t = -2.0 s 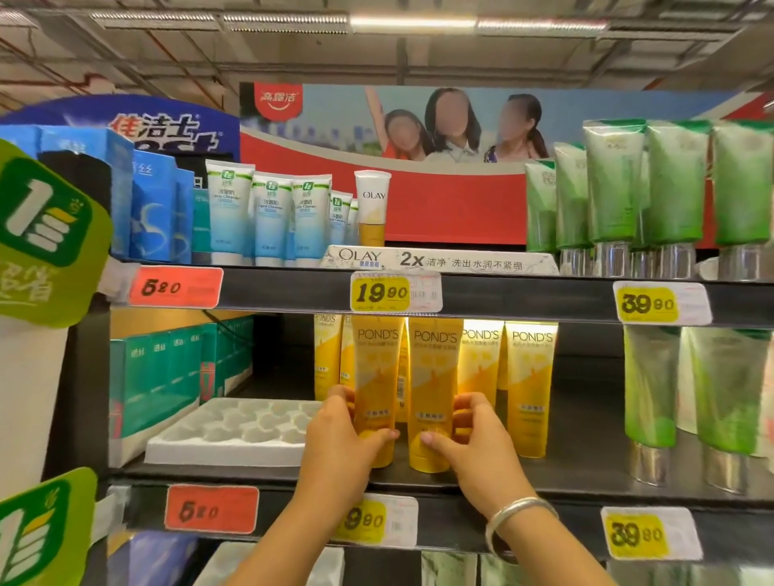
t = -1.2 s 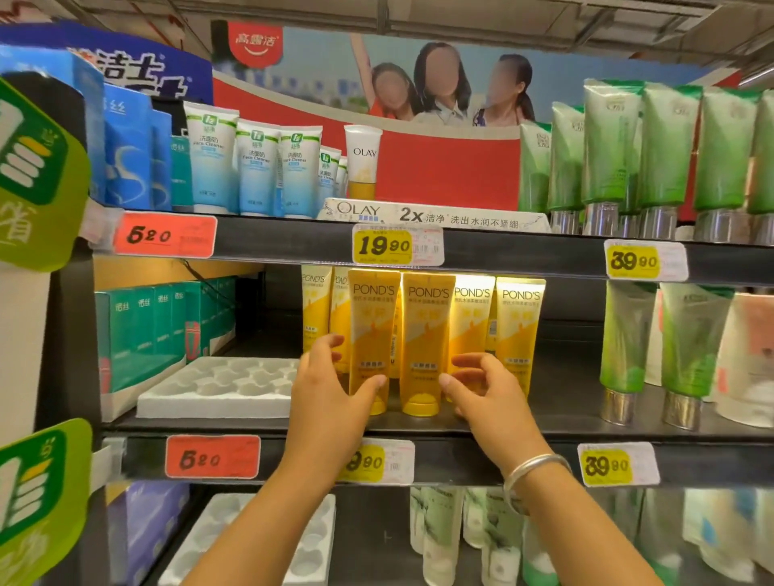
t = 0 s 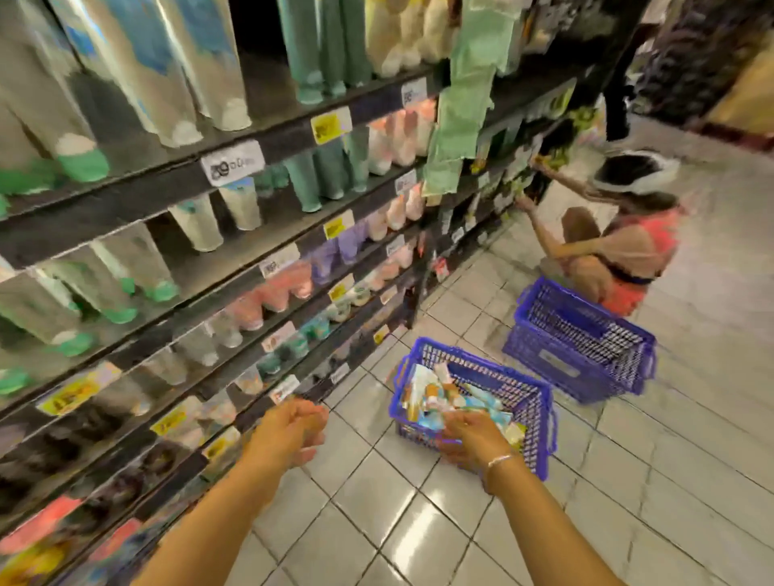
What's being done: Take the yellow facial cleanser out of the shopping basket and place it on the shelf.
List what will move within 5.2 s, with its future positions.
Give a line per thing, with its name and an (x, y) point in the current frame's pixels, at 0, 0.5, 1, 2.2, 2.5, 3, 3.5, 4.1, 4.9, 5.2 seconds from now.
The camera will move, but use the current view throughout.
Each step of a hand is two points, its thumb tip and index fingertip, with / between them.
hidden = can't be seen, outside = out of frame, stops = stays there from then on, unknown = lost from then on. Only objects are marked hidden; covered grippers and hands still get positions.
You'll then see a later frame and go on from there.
yellow Pond's cleanser tube: (513, 434) (513, 434) (513, 434) (515, 429) (498, 416) (477, 406) (496, 342) (479, 263) outside hidden
yellow Pond's cleanser tube: hidden (535, 454) (535, 454) (535, 454) (540, 458) (528, 460) (545, 378) (530, 260) (203, 311) outside
left hand: (324, 415)/(324, 413) (462, 382)/(465, 378) (481, 376)/(485, 371) (511, 439)/(510, 438) (499, 426)/(495, 427) (476, 418)/(476, 417) (496, 356)/(494, 355) (482, 282)/(471, 280) (91, 567)/(8, 512) outside
right hand: (444, 423)/(438, 423) (548, 414)/(548, 412) (543, 413)/(542, 405) (515, 429)/(514, 429) (524, 456)/(538, 462) (523, 455)/(526, 459) (544, 376)/(540, 376) (519, 264)/(516, 261) (194, 301)/(169, 300) outside

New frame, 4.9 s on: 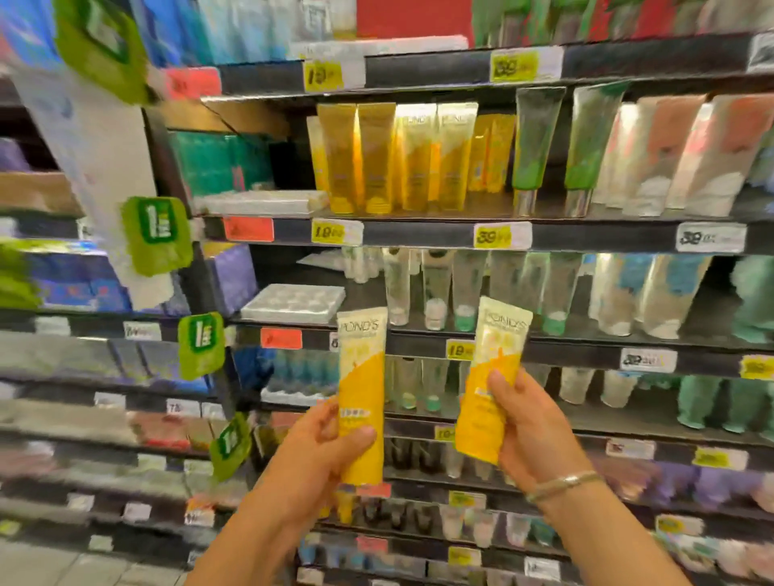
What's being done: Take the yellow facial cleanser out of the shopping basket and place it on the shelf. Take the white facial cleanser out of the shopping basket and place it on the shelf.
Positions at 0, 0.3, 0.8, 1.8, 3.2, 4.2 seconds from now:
yellow Pond's cleanser tube: (362, 394) (302, 284) (363, 153) (385, 133) (333, 62) (333, 62)
yellow Pond's cleanser tube: (491, 379) (411, 298) (437, 158) (428, 130) (377, 58) (377, 58)
left hand: (384, 450)/(373, 408) (326, 330)/(323, 302) (381, 187)/(375, 172) (401, 168)/(372, 141) (393, 260)/(396, 256) outside
right hand: (485, 374)/(476, 366) (417, 302)/(408, 298) (437, 152)/(436, 155) (418, 165)/(434, 140) (458, 241)/(451, 242) outside

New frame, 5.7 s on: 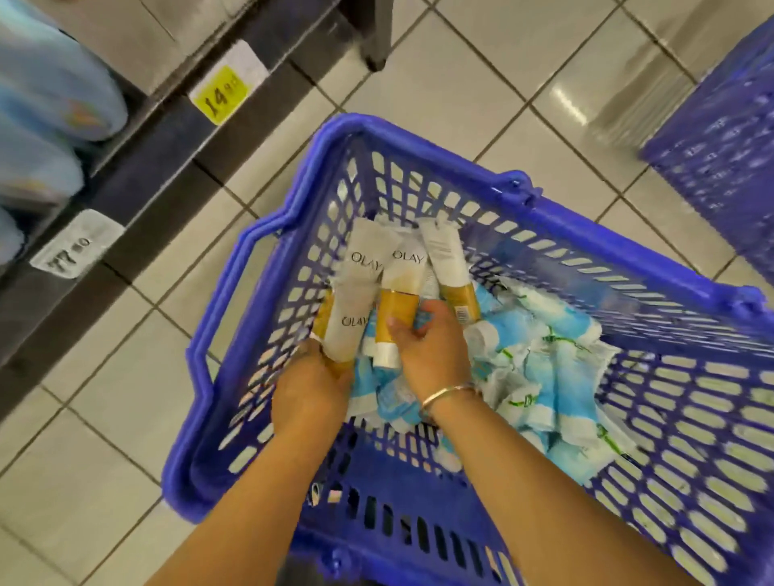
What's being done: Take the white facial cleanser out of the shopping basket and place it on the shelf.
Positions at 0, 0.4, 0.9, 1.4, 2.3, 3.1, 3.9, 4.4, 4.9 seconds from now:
white and gold Olay tube: (347, 329) (347, 339) (349, 389) outside hidden hidden hidden hidden hidden
white and gold Olay tube: (398, 297) (396, 304) (447, 368) (653, 521) hidden hidden hidden hidden hidden
left hand: (346, 354)/(325, 356) (349, 374)/(328, 359) (371, 397)/(364, 395) (144, 551)/(212, 548) unknown
right hand: (387, 312)/(405, 306) (372, 316)/(409, 304) (426, 387)/(442, 383) (501, 418)/(513, 462) unknown

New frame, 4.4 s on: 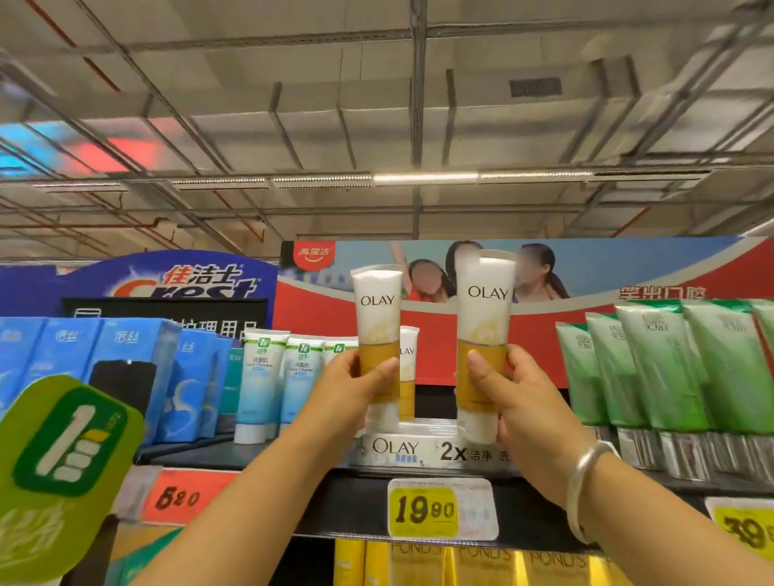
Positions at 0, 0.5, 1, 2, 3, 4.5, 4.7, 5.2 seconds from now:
white and gold Olay tube: (380, 348) (381, 349) (386, 371) (391, 378) (298, 342) stops
white and gold Olay tube: (483, 347) (463, 349) (445, 360) (448, 377) (348, 339) stops
left hand: (397, 357)/(395, 351) (401, 361)/(389, 347) (406, 389)/(392, 377) (413, 398)/(395, 384) outside/(462, 583) unknown
right hand: (467, 352)/(462, 346) (445, 353)/(450, 349) (431, 364)/(433, 354) (423, 402)/(431, 398) (530, 520)/(515, 535) unknown

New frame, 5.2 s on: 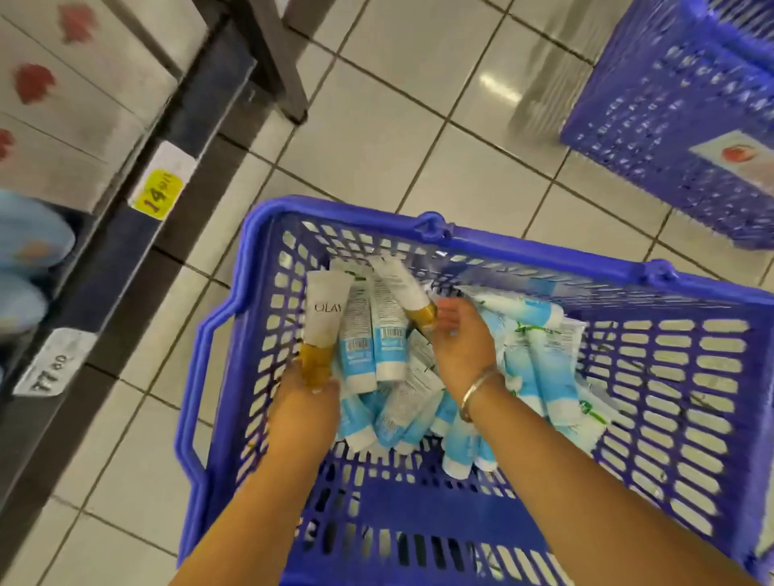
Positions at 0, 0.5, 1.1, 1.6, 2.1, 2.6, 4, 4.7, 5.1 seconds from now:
white and gold Olay tube: (322, 333) (325, 342) (332, 346) (332, 350) (323, 389) hidden hidden hidden hidden
white and gold Olay tube: (409, 296) (398, 322) (433, 341) (421, 370) (479, 391) hidden hidden hidden hidden
left hand: (327, 362)/(321, 365) (333, 387)/(314, 367) (346, 376)/(321, 371) (349, 365)/(335, 368) (340, 390)/(350, 400) unknown
right hand: (438, 327)/(429, 308) (403, 338)/(405, 315) (409, 348)/(418, 343) (412, 364)/(417, 368) (456, 378)/(463, 384) unknown

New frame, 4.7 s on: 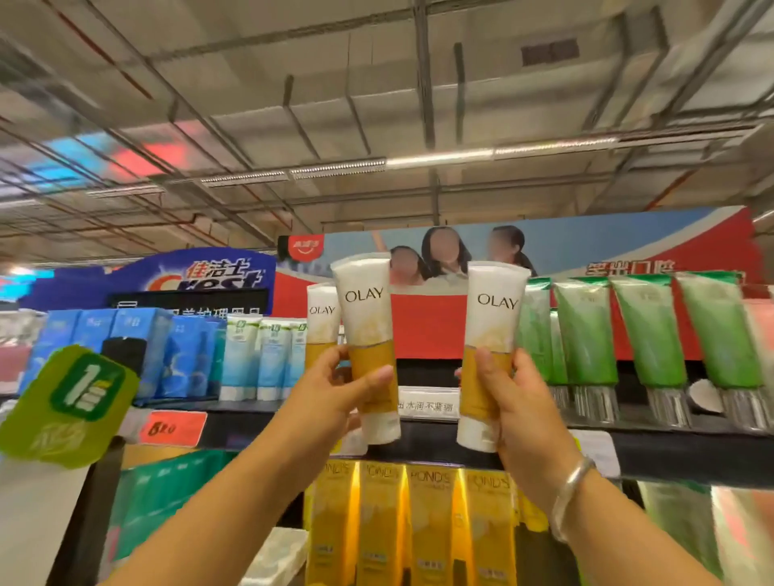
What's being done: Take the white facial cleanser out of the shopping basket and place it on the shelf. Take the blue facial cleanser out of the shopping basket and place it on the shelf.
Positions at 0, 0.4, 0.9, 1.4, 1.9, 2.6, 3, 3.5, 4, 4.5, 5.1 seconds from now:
white and gold Olay tube: (371, 348) (384, 317) (399, 310) (402, 314) (403, 323) (401, 322) (370, 305) hidden hidden hidden hidden
white and gold Olay tube: (489, 354) (462, 342) (446, 304) (443, 315) (445, 325) (442, 323) (406, 304) hidden hidden hidden hidden
left hand: (392, 374)/(378, 344) (402, 332)/(390, 321) (419, 325)/(403, 312) (418, 326)/(401, 317) (420, 341)/(404, 338) (413, 338)/(399, 341) (389, 331)/(390, 332) outside outside unknown
right hand: (482, 352)/(469, 343) (452, 330)/(445, 329) (438, 297)/(439, 294) (430, 312)/(436, 309) (432, 330)/(439, 327) (438, 332)/(444, 335) (447, 329)/(442, 334) outside unknown

